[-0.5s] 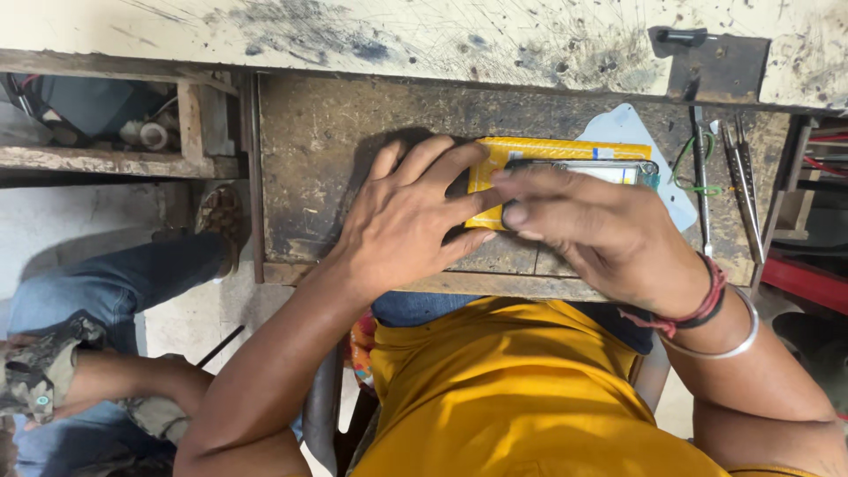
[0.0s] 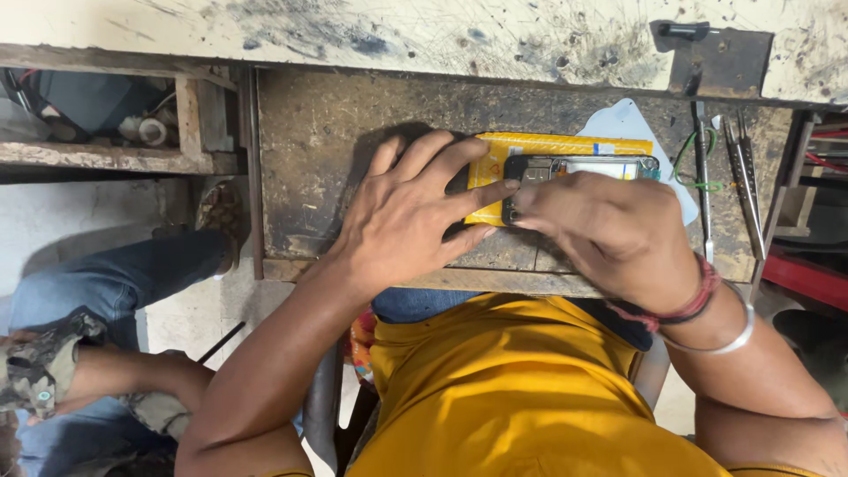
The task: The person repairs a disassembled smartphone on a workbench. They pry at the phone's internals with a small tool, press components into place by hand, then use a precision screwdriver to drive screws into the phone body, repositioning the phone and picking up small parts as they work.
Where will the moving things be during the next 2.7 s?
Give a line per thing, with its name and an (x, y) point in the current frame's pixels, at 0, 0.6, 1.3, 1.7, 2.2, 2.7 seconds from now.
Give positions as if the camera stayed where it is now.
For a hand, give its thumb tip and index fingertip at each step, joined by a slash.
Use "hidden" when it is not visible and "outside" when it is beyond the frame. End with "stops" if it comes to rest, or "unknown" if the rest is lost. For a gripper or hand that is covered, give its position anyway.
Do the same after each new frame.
precision screwdriver: hidden hidden (585, 157) (526, 128) (506, 137) (531, 138)
left hand: (484, 236)/(502, 188) (484, 232)/(498, 191) (448, 181)/(458, 147) (375, 118)/(389, 101) (388, 128)/(395, 104) (448, 163)/(439, 136)
right hand: (529, 227)/(534, 191) (522, 234)/(513, 211) (553, 165)/(608, 144) (500, 133)/(521, 127) (484, 142)/(500, 140) (527, 144)/(546, 127)

